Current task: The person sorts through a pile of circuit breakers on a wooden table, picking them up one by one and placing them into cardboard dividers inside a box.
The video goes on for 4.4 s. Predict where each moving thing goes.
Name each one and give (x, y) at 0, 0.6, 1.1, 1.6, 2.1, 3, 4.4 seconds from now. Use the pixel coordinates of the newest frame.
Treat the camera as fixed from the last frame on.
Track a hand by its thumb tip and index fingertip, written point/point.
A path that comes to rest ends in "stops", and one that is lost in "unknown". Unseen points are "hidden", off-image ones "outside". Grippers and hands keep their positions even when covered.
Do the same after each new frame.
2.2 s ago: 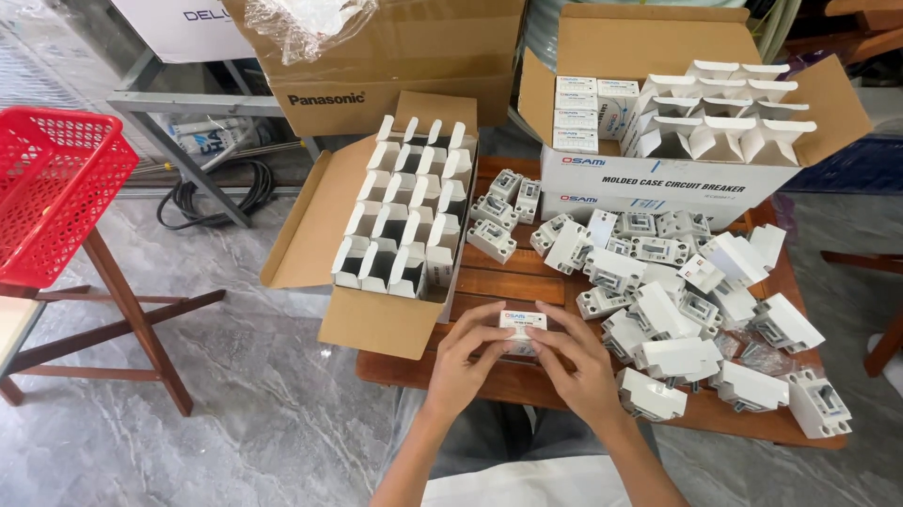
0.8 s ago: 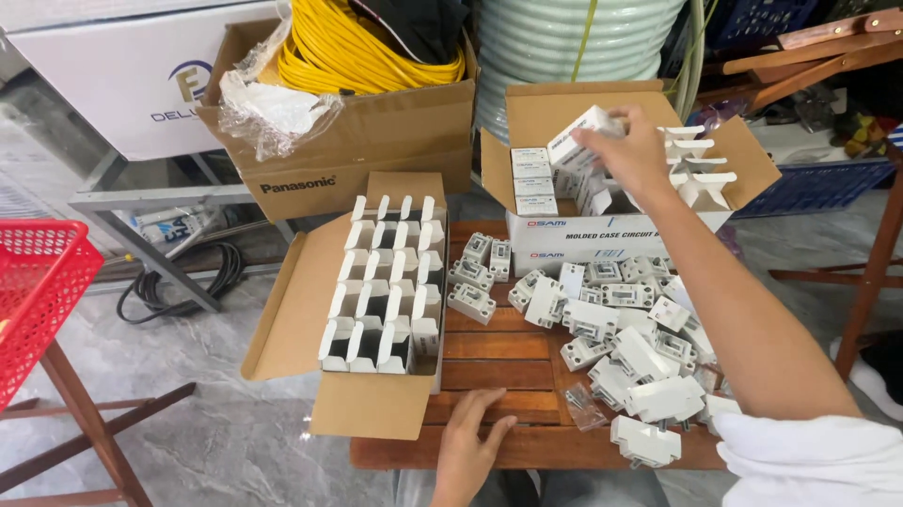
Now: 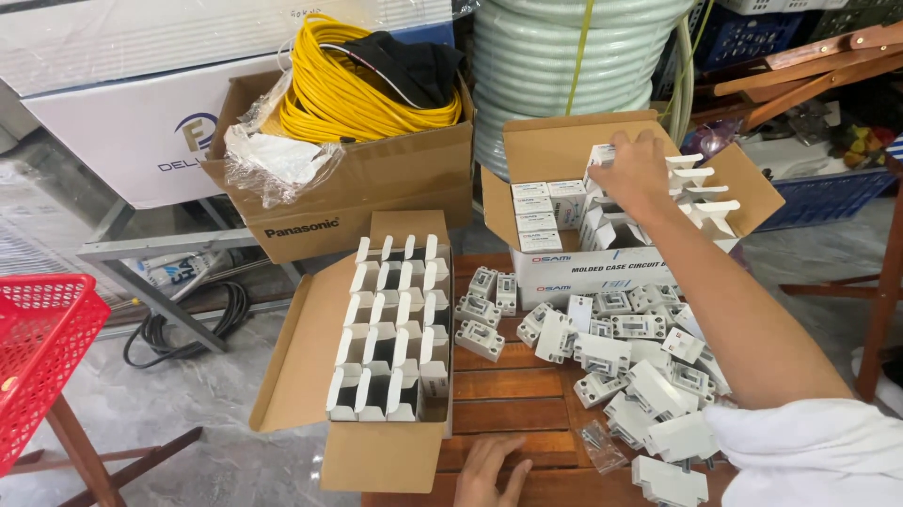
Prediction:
small white OSAMI box: (602, 166) (602, 190) (602, 190) hidden hidden hidden hidden
white circuit breaker: (480, 339) (480, 339) (480, 339) (480, 339) (517, 369) (508, 379) (503, 381)
left hand: (526, 459)/(524, 441) (525, 459)/(523, 445) (523, 459)/(523, 443) (526, 452)/(529, 441) (510, 417)/(504, 391) (493, 376)/(512, 362) (483, 375)/(493, 362)
right hand: (593, 168)/(614, 148) (603, 162)/(613, 195) (626, 191)/(610, 187) (496, 351)/(508, 324) (513, 393)/(535, 378) (522, 403)/(522, 378) (521, 410)/(520, 381)

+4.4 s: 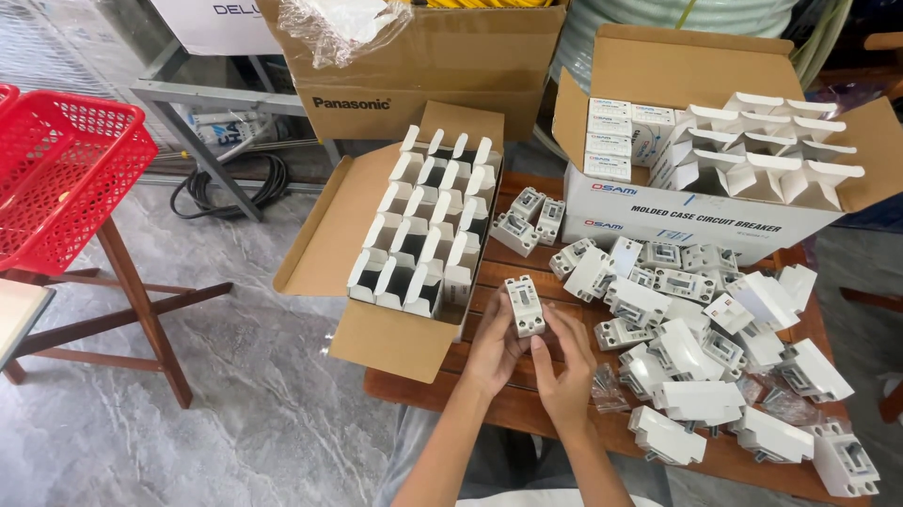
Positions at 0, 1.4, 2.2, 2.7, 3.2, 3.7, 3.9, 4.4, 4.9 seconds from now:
white circuit breaker: (525, 306) (534, 323) (531, 321) (527, 322) (523, 317) (530, 314) stops
left hand: (505, 296)/(517, 287) (516, 308)/(530, 300) (513, 305)/(533, 303) (513, 302)/(532, 307) (510, 300)/(529, 307) (515, 305)/(520, 288) stops
right hand: (537, 336)/(543, 309) (557, 330)/(546, 300) (550, 339)/(549, 305) (524, 341)/(529, 313) (523, 338)/(523, 334) (544, 327)/(550, 307) (548, 328)/(555, 308) (552, 328)/(555, 310) (549, 333)/(557, 320)

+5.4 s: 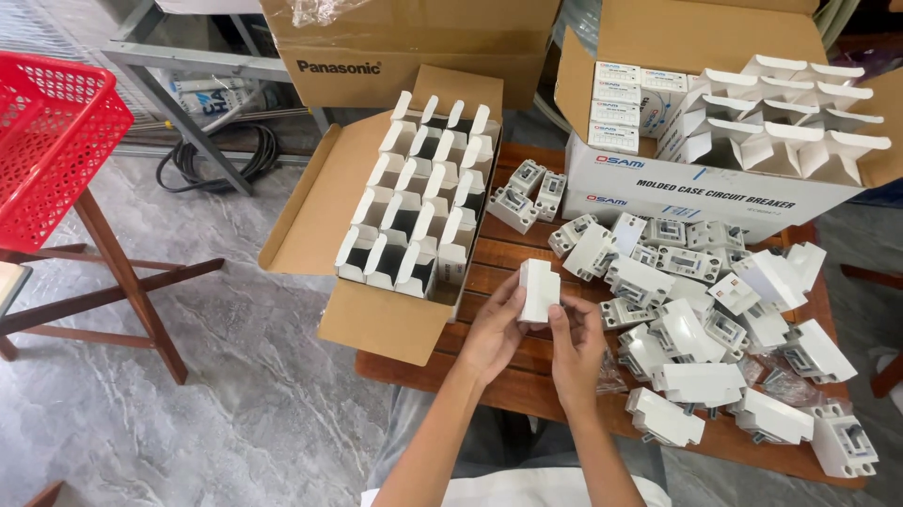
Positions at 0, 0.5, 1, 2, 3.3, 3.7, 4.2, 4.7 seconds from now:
left hand: (526, 288)/(530, 265) (529, 292)/(520, 260) (524, 287)/(524, 263) (519, 289)/(523, 266) (516, 289)/(522, 269) (511, 285)/(523, 267) (522, 293)/(526, 271) (547, 317)/(536, 270)
right hand: (561, 307)/(566, 297) (561, 304)/(560, 289) (548, 309)/(557, 281) (556, 310)/(550, 287) (550, 310)/(555, 282) (553, 308)/(556, 282) (558, 309)/(557, 284) (565, 308)/(565, 278)

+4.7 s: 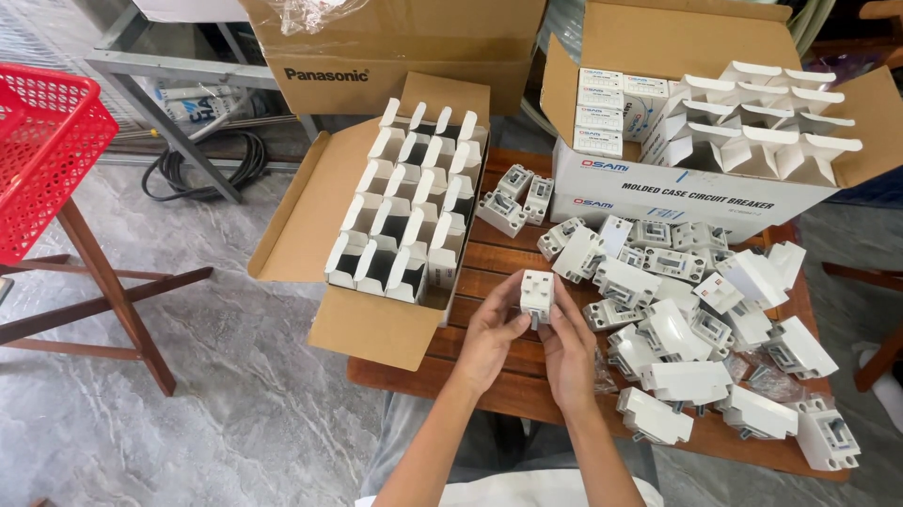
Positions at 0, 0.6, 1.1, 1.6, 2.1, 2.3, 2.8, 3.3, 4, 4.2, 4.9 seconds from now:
left hand: (536, 318)/(524, 271) (543, 333)/(537, 286) (529, 304)/(517, 265) (516, 294)/(522, 279) (521, 294)/(525, 274) (529, 299)/(523, 268) (528, 299)/(524, 272) (532, 303)/(519, 268) (525, 304)/(517, 271) (539, 316)/(518, 268) (527, 293)/(531, 274)
right hand: (553, 308)/(553, 279) (559, 308)/(551, 282) (557, 307)/(552, 291) (555, 312)/(546, 289) (568, 302)/(546, 285) (571, 300)/(551, 277) (544, 315)/(552, 277) (539, 313)/(550, 277) (565, 305)/(555, 287) (564, 304)/(556, 292) (534, 305)/(553, 286)

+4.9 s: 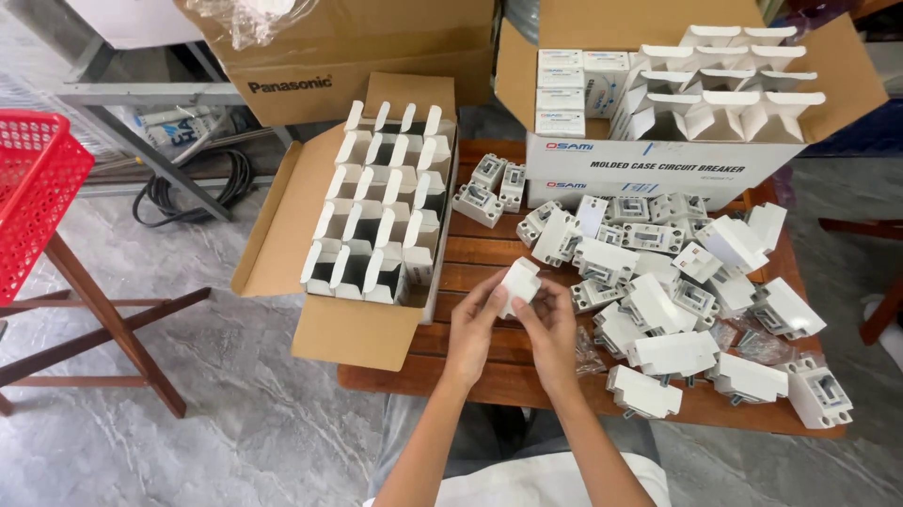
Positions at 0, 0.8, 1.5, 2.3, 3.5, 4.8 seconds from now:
white circuit breaker: (519, 286) (534, 285) (531, 284) (496, 331) (483, 326) (479, 337)
small white OSAMI box: (665, 61) (681, 59) (647, 47) (482, 317) (490, 331) (486, 342)
small clear bag of screws: (588, 353) (588, 353) (588, 353) hidden hidden (590, 334)
left hand: (507, 289)/(511, 269) (709, 53)/(671, 85) (621, 36)/(603, 30) (515, 349)/(495, 305) (515, 351)/(479, 303) (532, 369)/(465, 311)
right hand: (518, 300)/(537, 278) (514, 299)/(543, 289) (515, 299)/(540, 287) (504, 351)/(531, 315) (489, 359)/(504, 348) (602, 321)/(593, 324)

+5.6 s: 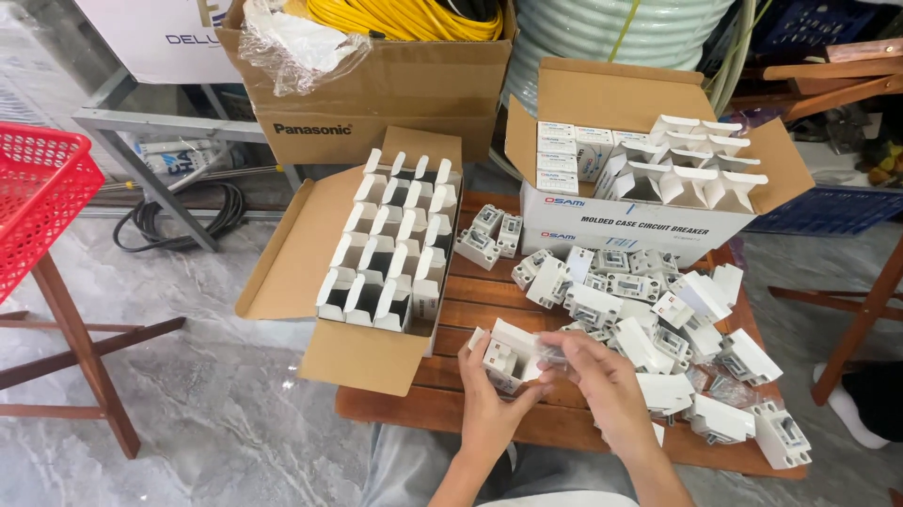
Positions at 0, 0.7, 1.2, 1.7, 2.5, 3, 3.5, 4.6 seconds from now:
small white OSAMI box: (508, 359) (505, 366) (518, 358) (517, 355) (513, 358) (513, 359) (515, 360) (602, 131)
left hand: (547, 389)/(488, 335) (526, 386)/(475, 346) (514, 378)/(504, 352) (509, 367)/(510, 358) (507, 366)/(505, 356) (500, 363)/(501, 342) (472, 368)/(500, 333) (489, 358)/(514, 350)
right hand: (571, 343)/(540, 341) (524, 363)/(522, 350) (528, 374)/(536, 346) (536, 368)/(541, 336) (532, 361)/(526, 353) (528, 375)/(521, 365) (495, 378)/(524, 359) (584, 132)/(614, 115)

